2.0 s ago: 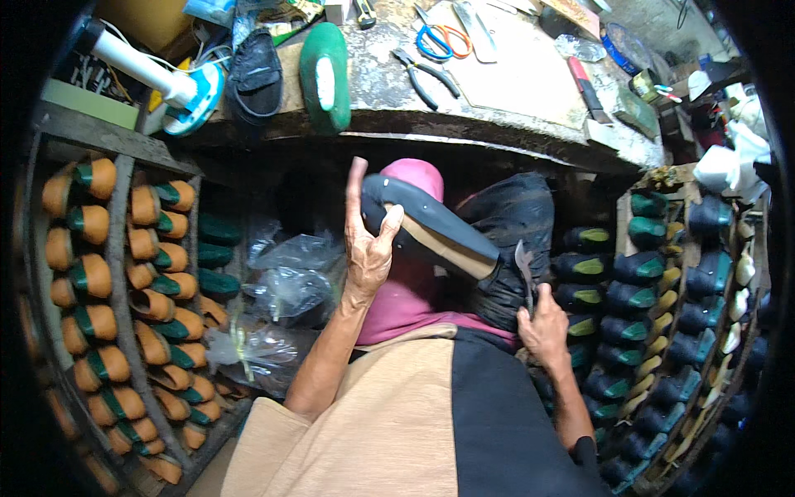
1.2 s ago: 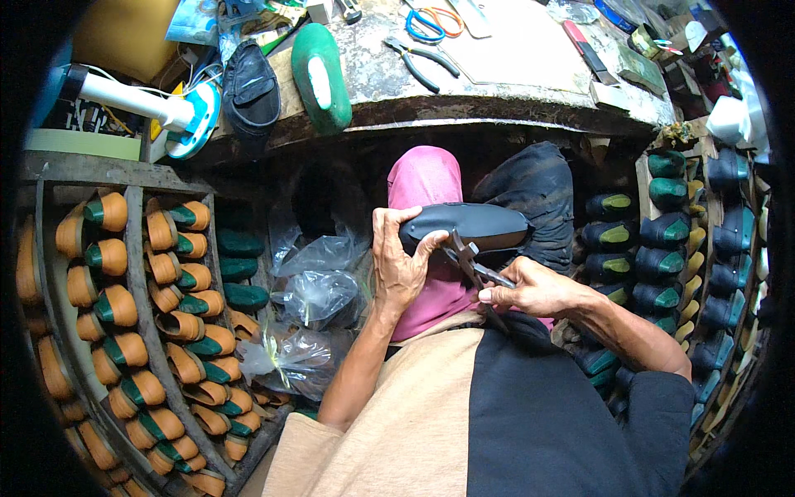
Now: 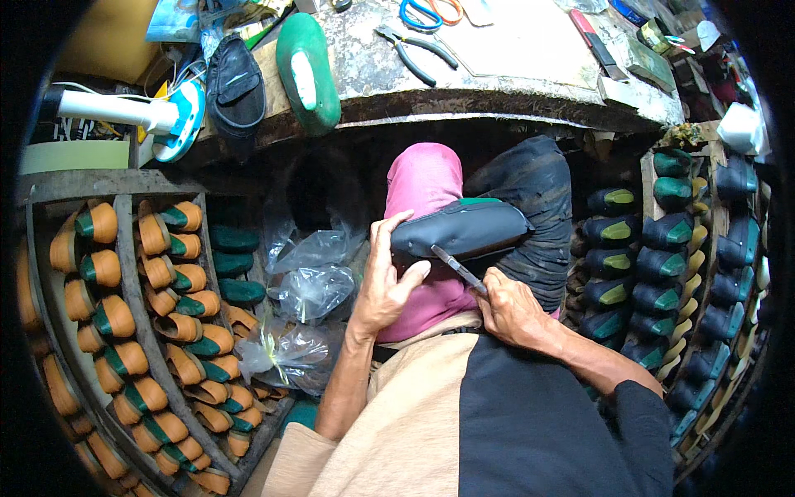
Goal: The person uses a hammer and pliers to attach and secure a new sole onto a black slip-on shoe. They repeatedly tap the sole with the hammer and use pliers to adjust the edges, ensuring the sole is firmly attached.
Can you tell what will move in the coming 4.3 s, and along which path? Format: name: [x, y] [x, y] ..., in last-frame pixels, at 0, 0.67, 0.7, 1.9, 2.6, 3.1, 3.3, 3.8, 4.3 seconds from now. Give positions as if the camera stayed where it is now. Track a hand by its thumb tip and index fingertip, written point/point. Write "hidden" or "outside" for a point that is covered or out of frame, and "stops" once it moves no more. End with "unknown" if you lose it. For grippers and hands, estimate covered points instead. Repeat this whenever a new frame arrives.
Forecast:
black slip-on shoe on a green last: [460, 230] [466, 247] [465, 247] [456, 228] [427, 226] [434, 227] [446, 223] [445, 225] [440, 228]
metal lasting pliers: [462, 271] [467, 264] [464, 263] [482, 22] [434, 181] [452, 210] [464, 235] [466, 238] [485, 177]
left hand: [426, 257]/[410, 215] [451, 271]/[418, 254] [449, 271]/[417, 254] [434, 224]/[421, 207] [432, 233]/[421, 207] [430, 229]/[419, 208] [432, 227]/[420, 207] [428, 230]/[415, 204] [424, 230]/[406, 200]
right hand: [479, 298]/[488, 290] [478, 294]/[503, 314] [475, 289]/[499, 311] [488, 57]/[496, 54] [435, 216]/[441, 214] [448, 252]/[456, 228] [470, 273]/[473, 222] [463, 269]/[462, 229] [500, 216]/[496, 163]

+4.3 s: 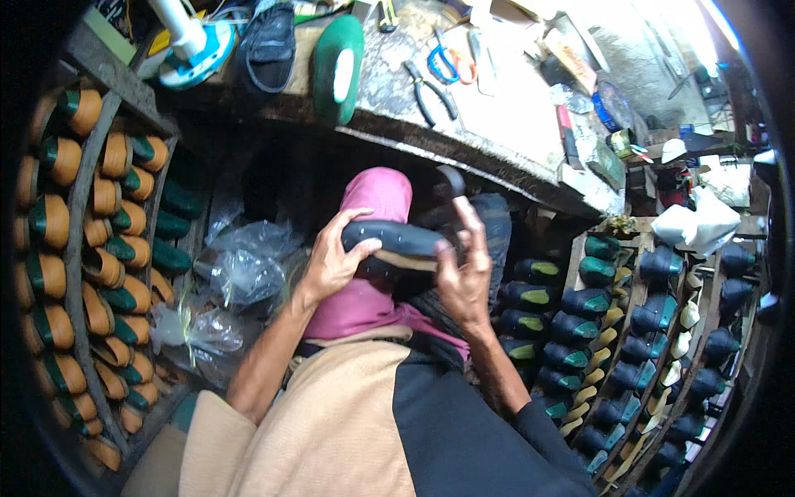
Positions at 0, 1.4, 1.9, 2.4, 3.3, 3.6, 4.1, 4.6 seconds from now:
black slip-on shoe on a green last: [397, 245] [446, 280] [421, 236] [421, 240] [428, 251] [429, 252] [411, 254] [424, 262]
metal lasting pliers: [452, 211] [542, 150] stops
wooden-handled cobbler's hammer: hidden hidden [497, 243] [551, 291] [545, 210] [509, 199] [533, 228] [501, 242]
left hand: [383, 242]/[374, 212] [450, 290]/[437, 253] [452, 245]/[433, 213] [453, 250]/[433, 223] [450, 263]/[432, 213] [454, 267]/[435, 219] [432, 232]/[416, 223] [440, 243]/[428, 233]
right hand: [452, 248]/[463, 203] [457, 183]/[453, 191] [485, 260]/[485, 271] [541, 299]/[517, 301] [539, 230]/[542, 254] [516, 218]/[530, 241] [530, 241]/[510, 254] [494, 258]/[479, 273]

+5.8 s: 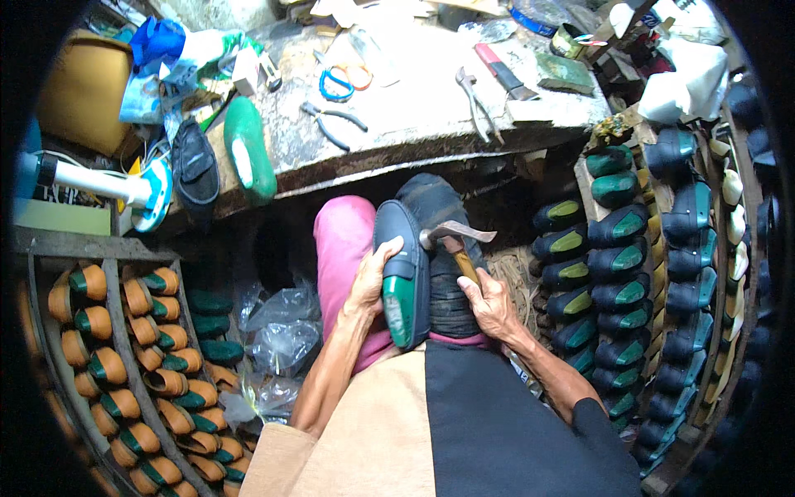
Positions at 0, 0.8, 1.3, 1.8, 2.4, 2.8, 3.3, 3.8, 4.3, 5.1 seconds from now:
black slip-on shoe on a green last: [401, 271] [391, 244] [388, 244] [400, 252] [402, 262] [393, 266] [391, 257] [379, 261] [428, 286] [393, 280]
wooden-handled cobbler's hammer: [463, 262] [518, 244] [473, 223] [513, 200] [512, 216] [486, 253] [518, 228] [515, 229] [499, 249] hidden
left hand: [399, 239]/[408, 238] [418, 251]/[407, 218] [422, 250]/[398, 220] [429, 255]/[406, 223] [422, 256]/[422, 250] [411, 251]/[406, 251] [403, 216]/[392, 228] [395, 215]/[387, 237] [433, 298]/[418, 275] [362, 295]/[388, 282]
right hand: [468, 273]/[469, 285] [506, 259]/[486, 279] [475, 246]/[498, 242] [509, 226]/[512, 240] [520, 228]/[510, 256] [491, 260]/[477, 285] [515, 250]/[512, 269] [498, 252]/[511, 259] [493, 258]/[495, 269] [462, 247]/[460, 221]

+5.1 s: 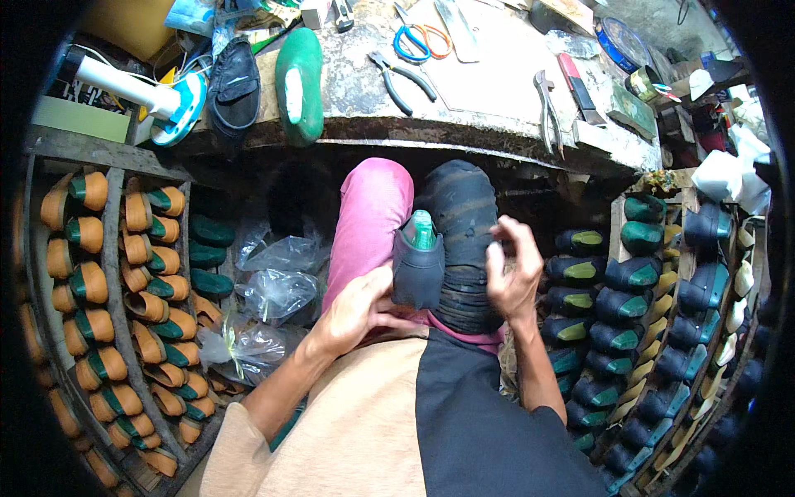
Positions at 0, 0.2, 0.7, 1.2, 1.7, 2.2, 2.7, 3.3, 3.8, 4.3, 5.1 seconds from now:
black slip-on shoe on a green last: [419, 261] [425, 274] [429, 241] [429, 242] [423, 290] [424, 286] [422, 292] [409, 289] [427, 293] [428, 257] [418, 292]
left hand: [385, 268]/[411, 261] [401, 319]/[399, 256] [424, 275]/[425, 201] [417, 269]/[428, 203] [413, 332]/[399, 251] [443, 330]/[428, 228] [442, 334]/[421, 231] [417, 336]/[376, 233] [439, 346]/[429, 239] [446, 292]/[426, 207] [425, 336]/[402, 237]
right hand: [494, 247]/[500, 221] [436, 311]/[454, 254] [446, 278]/[447, 209] [442, 270]/[435, 201] [450, 317]/[443, 261] [444, 311]/[444, 256] [430, 316]/[441, 256] [428, 321]/[437, 264] [452, 308]/[452, 262] [466, 275]/[468, 242] [440, 321]/[458, 257]

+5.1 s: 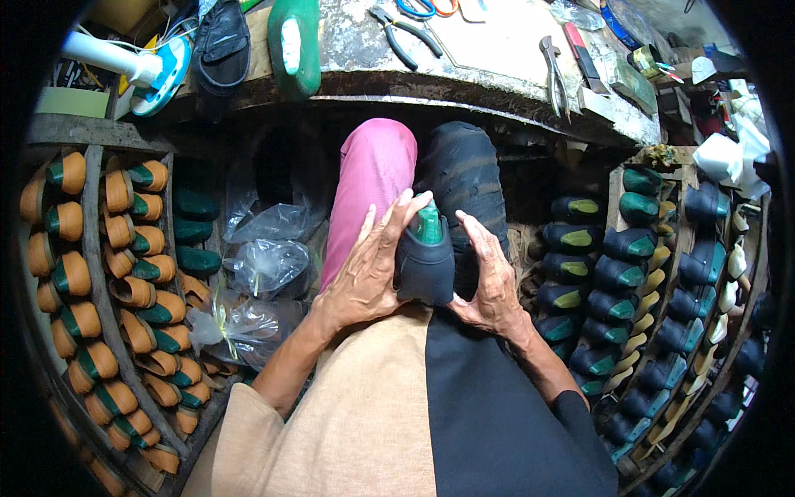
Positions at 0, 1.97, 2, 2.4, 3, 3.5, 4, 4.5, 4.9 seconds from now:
black slip-on shoe on a green last: [425, 255] [425, 259] [424, 257] [432, 228] [413, 249] [426, 250] stops
left hand: [432, 303]/[411, 194] [439, 320]/[421, 216] [441, 319]/[423, 213] [455, 270]/[415, 164] [441, 286]/[415, 196] [449, 245]/[435, 200] [448, 241]/[433, 199] [447, 238]/[433, 198] [434, 297]/[448, 215]
right hand: [445, 286]/[468, 218] [446, 291]/[448, 232] [446, 292]/[448, 232] [452, 264]/[455, 201] [430, 288]/[435, 226] [432, 289]/[446, 230] [430, 286]/[444, 229] [445, 288]/[447, 225] [545, 70]/[561, 63]

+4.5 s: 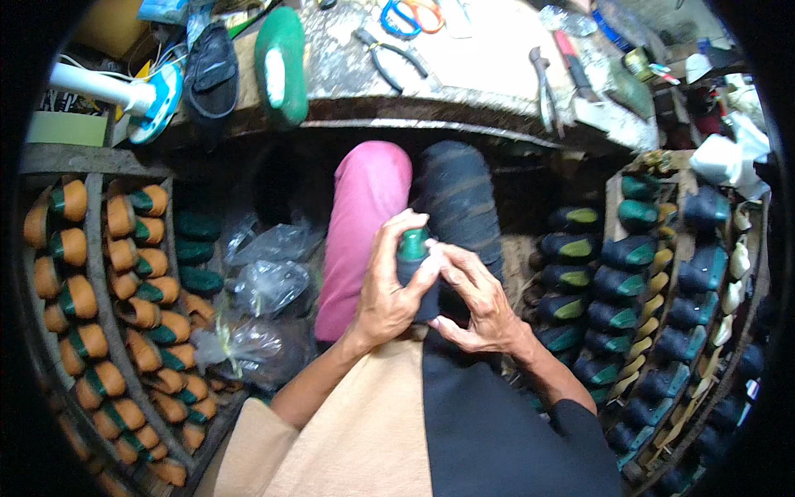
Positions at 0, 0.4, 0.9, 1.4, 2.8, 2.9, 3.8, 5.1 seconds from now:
black slip-on shoe on a green last: [417, 271] [418, 271] [421, 265] [416, 258] [413, 203] [415, 205] [423, 209] [420, 211]
metal lasting pliers: [545, 88] [542, 78] [523, 57] [484, 23] [535, 75] [548, 131] [528, 210] [576, 218]
left hand: [437, 262]/[423, 223] [428, 319]/[436, 242] [432, 289]/[423, 218] [432, 273]/[413, 210] [445, 230]/[467, 154] [448, 234]/[467, 157] [462, 242]/[475, 162] [450, 236]/[471, 164]
right hand: [438, 311]/[437, 250] [535, 82]/[552, 73] [507, 48]/[509, 53] [474, 27]/[481, 28] [517, 87]/[517, 88] [526, 134]/[525, 140] [501, 208]/[503, 210] [540, 258]/[531, 238]

